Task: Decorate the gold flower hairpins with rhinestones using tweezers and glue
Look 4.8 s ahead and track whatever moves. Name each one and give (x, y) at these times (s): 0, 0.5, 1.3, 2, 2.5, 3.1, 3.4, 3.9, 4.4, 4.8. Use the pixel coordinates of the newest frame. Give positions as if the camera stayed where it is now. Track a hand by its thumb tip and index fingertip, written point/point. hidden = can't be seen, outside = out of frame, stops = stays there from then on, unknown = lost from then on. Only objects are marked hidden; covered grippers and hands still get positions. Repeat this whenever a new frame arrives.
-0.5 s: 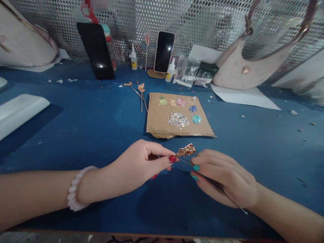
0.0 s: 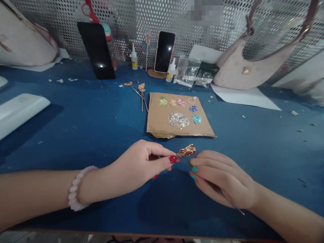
metal tweezers: (214, 186) (213, 187) (218, 181) (215, 183) (208, 187) (210, 187) (186, 171) (215, 181) (211, 180) (210, 181)
right hand: (198, 172)/(197, 179) (199, 173)/(195, 178) (199, 165)/(203, 178) (198, 168)/(198, 180) (195, 175)/(190, 184) (196, 172)/(192, 184) (190, 178)/(193, 190) (199, 164)/(196, 174) (196, 165)/(192, 172) (195, 164)/(191, 173)

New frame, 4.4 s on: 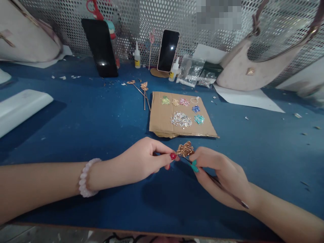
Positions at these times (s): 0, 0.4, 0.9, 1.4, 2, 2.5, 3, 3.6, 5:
gold flower hairpin: (185, 149) (185, 149) (185, 149) (184, 147) (178, 150) (171, 143) (172, 150) (172, 148) (170, 145)
metal tweezers: (215, 180) (213, 181) (213, 180) (201, 182) (202, 172) (196, 147) (192, 150) (191, 150) (205, 134)
left hand: (177, 157)/(172, 170) (176, 158)/(170, 170) (177, 156)/(168, 170) (176, 156)/(169, 169) (167, 152)/(159, 164) (155, 146)/(152, 150) (142, 157)/(150, 160) (143, 156)/(151, 159) (149, 148)/(156, 152)
right hand: (199, 164)/(195, 172) (198, 163)/(194, 172) (198, 164)/(195, 173) (191, 168)/(184, 174) (190, 160)/(182, 166) (181, 148)/(183, 144) (180, 151)/(179, 153) (181, 152)/(179, 154) (189, 137)/(189, 129)

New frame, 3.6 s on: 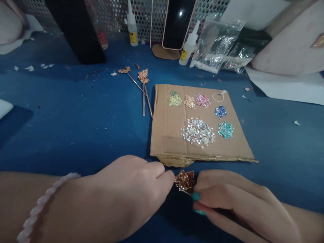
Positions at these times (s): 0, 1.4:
metal tweezers: (225, 212) (259, 193)
left hand: (141, 191)/(153, 197) (149, 185)/(161, 187)
right hand: (204, 207)/(200, 214) (219, 180)/(224, 175)

